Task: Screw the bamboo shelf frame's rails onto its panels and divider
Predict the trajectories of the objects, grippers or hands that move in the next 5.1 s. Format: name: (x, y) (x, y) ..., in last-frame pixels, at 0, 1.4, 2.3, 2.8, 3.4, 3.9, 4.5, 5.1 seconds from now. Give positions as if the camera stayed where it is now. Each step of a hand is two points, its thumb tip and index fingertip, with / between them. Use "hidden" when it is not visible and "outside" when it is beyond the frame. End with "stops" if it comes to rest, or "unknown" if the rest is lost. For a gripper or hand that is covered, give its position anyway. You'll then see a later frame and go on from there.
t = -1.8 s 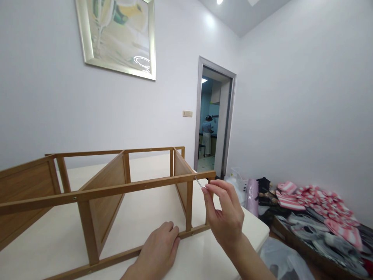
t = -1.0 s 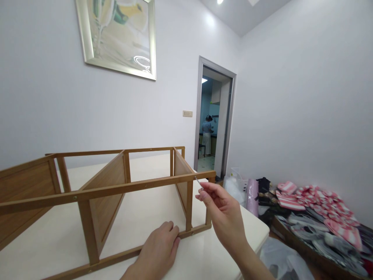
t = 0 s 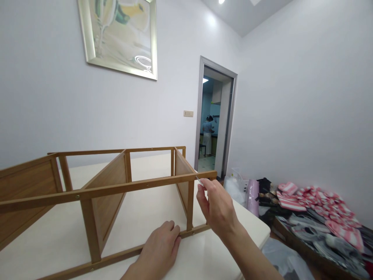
small metal hex key: (199, 180) (209, 193) (206, 223) (205, 227) (213, 221) (206, 234) (199, 226) (204, 219)
left hand: (176, 235)/(177, 241) (176, 235)/(177, 240) (174, 230)/(178, 235) (197, 244)/(196, 241) (173, 225)/(180, 227) (182, 237)/(180, 229) stops
right hand: (200, 188)/(197, 183) (221, 194)/(216, 202) (207, 216)/(204, 225) (206, 215)/(205, 224) (216, 211)/(212, 216) (207, 227)/(200, 220) (202, 229)/(199, 231) (207, 227)/(204, 216)

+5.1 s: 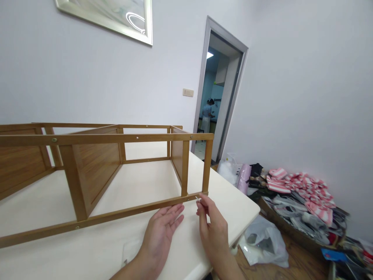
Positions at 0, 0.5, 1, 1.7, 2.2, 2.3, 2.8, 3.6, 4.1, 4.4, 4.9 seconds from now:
small metal hex key: (198, 198) (196, 202) (190, 205) (190, 203) (190, 205) (190, 205) (189, 205) (190, 207) stops
right hand: (201, 206)/(198, 196) (201, 211)/(195, 207) (197, 215)/(189, 214) (198, 216)/(189, 214) (195, 215)/(191, 216) (194, 215)/(191, 217) (193, 213)/(190, 208) (195, 217)/(190, 213) (195, 217)/(194, 208) (192, 214)/(189, 213) (195, 219)/(190, 212)

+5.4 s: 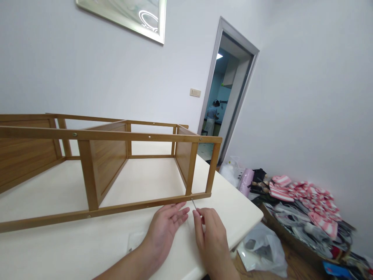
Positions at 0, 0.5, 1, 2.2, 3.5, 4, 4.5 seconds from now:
right hand: (197, 215)/(195, 216) (201, 208)/(200, 201) (199, 216)/(194, 212) (198, 217)/(199, 217) (195, 207)/(197, 225) (195, 208)/(193, 215) (195, 213)/(190, 213)

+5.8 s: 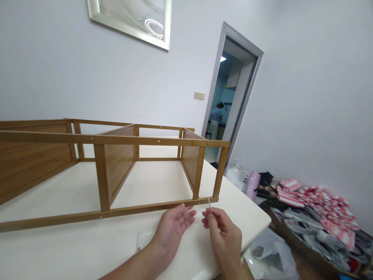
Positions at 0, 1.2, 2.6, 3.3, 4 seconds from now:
small metal hex key: (209, 205) (202, 205) (204, 202) stops
right hand: (211, 215)/(206, 212) (210, 213)/(200, 204) (207, 212)/(197, 206) (208, 210)/(197, 203) (206, 203)/(202, 197)

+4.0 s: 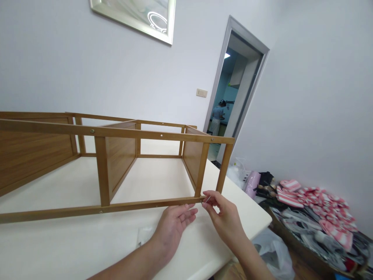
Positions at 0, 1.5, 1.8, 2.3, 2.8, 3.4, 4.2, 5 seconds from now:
small metal hex key: (207, 199) (206, 202) (207, 202) (205, 207) (195, 185) (201, 182) (207, 184) (222, 157)
left hand: (188, 205)/(188, 205) (187, 204)/(190, 204) (186, 204)/(189, 204) (186, 203)/(190, 202) (186, 203)/(191, 201) (189, 203)/(194, 203) (183, 206)/(183, 199) (213, 158)/(204, 153)
right hand: (207, 200)/(204, 194) (210, 207)/(201, 200) (210, 208)/(200, 204) (211, 211)/(202, 213) (199, 188)/(192, 183) (200, 185)/(193, 179) (208, 186)/(202, 182) (229, 158)/(221, 155)

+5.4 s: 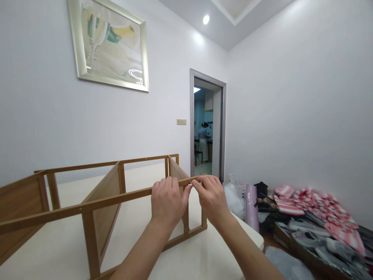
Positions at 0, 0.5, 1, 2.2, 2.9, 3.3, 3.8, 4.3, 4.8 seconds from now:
small metal hex key: (194, 184) (193, 181) (191, 183) (191, 182) (193, 182) (194, 183) (193, 182) (153, 209) (103, 244)
left hand: (188, 184)/(178, 187) (187, 184)/(179, 187) (186, 183)/(178, 187) (185, 184)/(179, 187) (188, 182)/(179, 186) (188, 182)/(179, 187) (176, 211)/(176, 197) (79, 271)/(84, 256) (96, 266)/(107, 253)

